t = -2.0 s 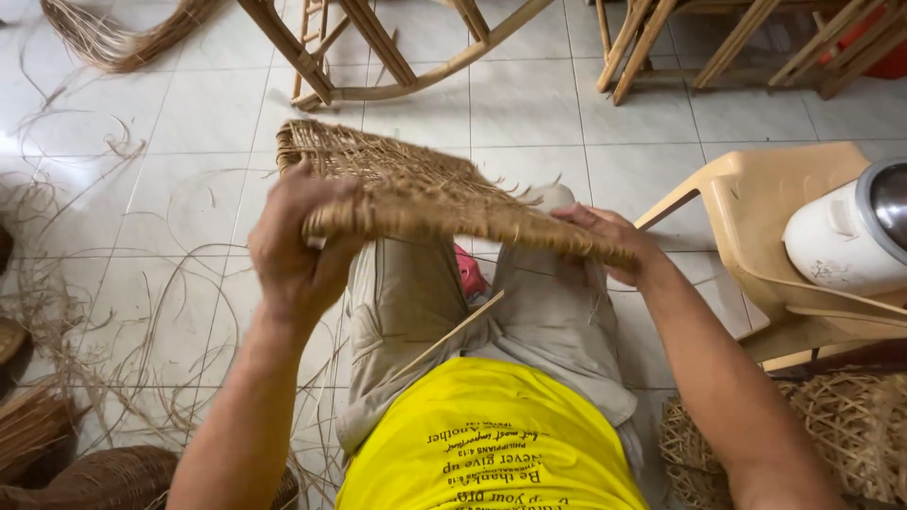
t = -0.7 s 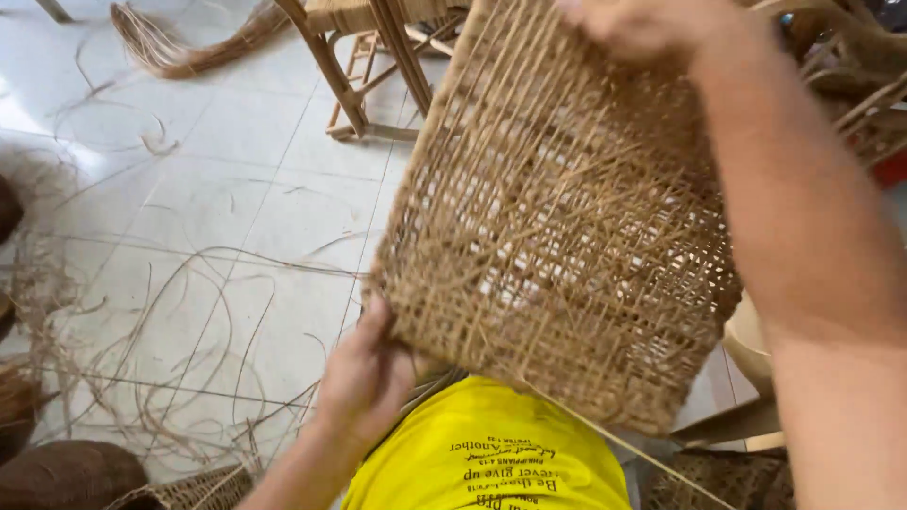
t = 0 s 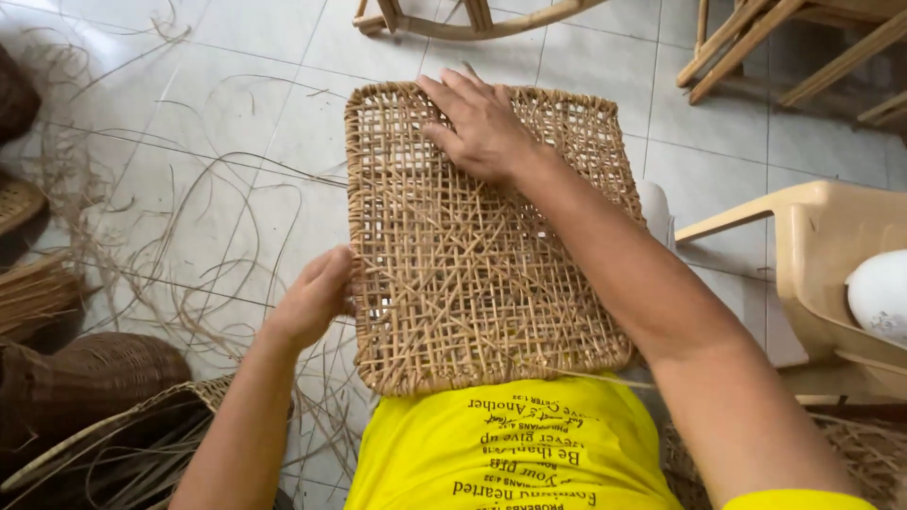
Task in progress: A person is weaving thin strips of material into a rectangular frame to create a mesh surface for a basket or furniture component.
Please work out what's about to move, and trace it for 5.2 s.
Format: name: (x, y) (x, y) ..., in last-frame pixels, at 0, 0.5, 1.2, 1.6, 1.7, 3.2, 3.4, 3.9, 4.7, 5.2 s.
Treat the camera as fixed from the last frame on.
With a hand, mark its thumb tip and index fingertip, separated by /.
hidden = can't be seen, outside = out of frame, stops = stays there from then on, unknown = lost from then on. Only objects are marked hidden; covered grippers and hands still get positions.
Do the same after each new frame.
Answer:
square woven rattan panel: (485, 238) (512, 230) (464, 176) (467, 175) (463, 180) (467, 165) (472, 164) (451, 160) (476, 172) (471, 174)
long thin rattan strip: (616, 378) (581, 343) (533, 297) (528, 288) (534, 293) (630, 278) (627, 267) (617, 238) (601, 192) (430, 240)
left hand: (358, 251)/(377, 267) (384, 257)/(404, 272) (353, 248)/(373, 241) (371, 246)/(344, 226) (373, 244)/(320, 221) (512, 302)/(505, 259) (539, 321)/(535, 271) (523, 298)/(523, 285) (510, 273)/(509, 271) (509, 334)/(501, 308)
right hand: (426, 129)/(425, 76) (575, 382)/(574, 355) (550, 318)/(546, 275) (568, 322)/(561, 299) (567, 321)/(559, 298) (714, 290)/(715, 279) (695, 275)/(686, 261) unknown

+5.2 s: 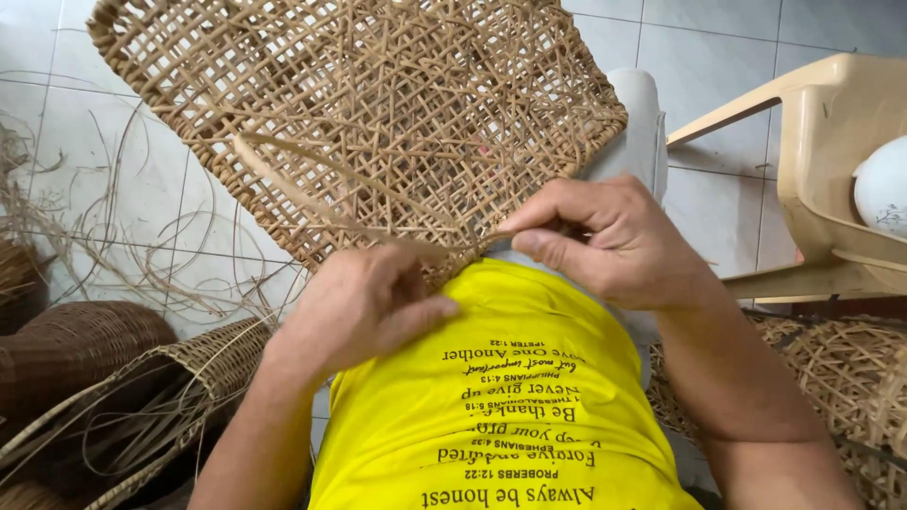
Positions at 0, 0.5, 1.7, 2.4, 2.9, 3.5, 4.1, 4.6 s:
square woven rattan panel: (357, 92) (357, 92) (357, 92) (354, 93) (401, 106) (332, 88) (368, 106) (368, 106)
long thin rattan strip: (305, 198) (415, 286) (167, 261) (154, 253) (111, 278) (107, 309) (268, 193) (320, 147)
left hand: (448, 297)/(442, 263) (333, 295)/(364, 281) (470, 349)/(481, 338) (408, 286)/(414, 279) (388, 285)/(395, 273) (423, 288)/(425, 268) (434, 243)/(453, 231) (467, 220)/(481, 203)
right hand: (517, 246)/(503, 247) (531, 287)/(512, 289) (522, 322)/(490, 313) (514, 232)/(525, 241) (508, 231)/(502, 230) (463, 219)/(456, 236) (562, 241)/(523, 223) (593, 233)/(544, 240)

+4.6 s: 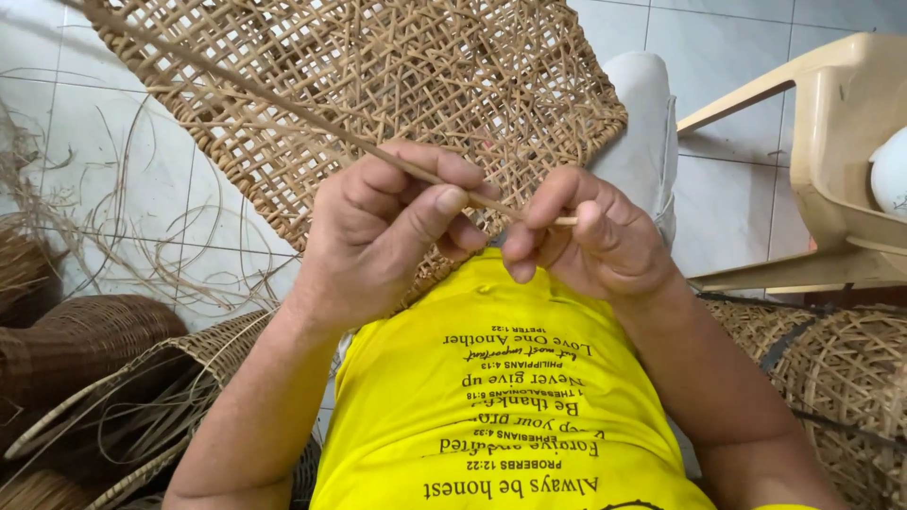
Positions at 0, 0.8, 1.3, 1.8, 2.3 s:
long thin rattan strip: (305, 113) (476, 73) (205, 168) (228, 176) (256, 116)
left hand: (460, 197)/(475, 180) (534, 183)/(546, 176) (459, 205)/(469, 212) (445, 223)/(451, 219) (435, 202)/(445, 207)
right hand: (588, 214)/(538, 222) (568, 210)/(551, 213) (485, 218)/(474, 214) (532, 228)/(521, 220) (506, 244)/(494, 250)

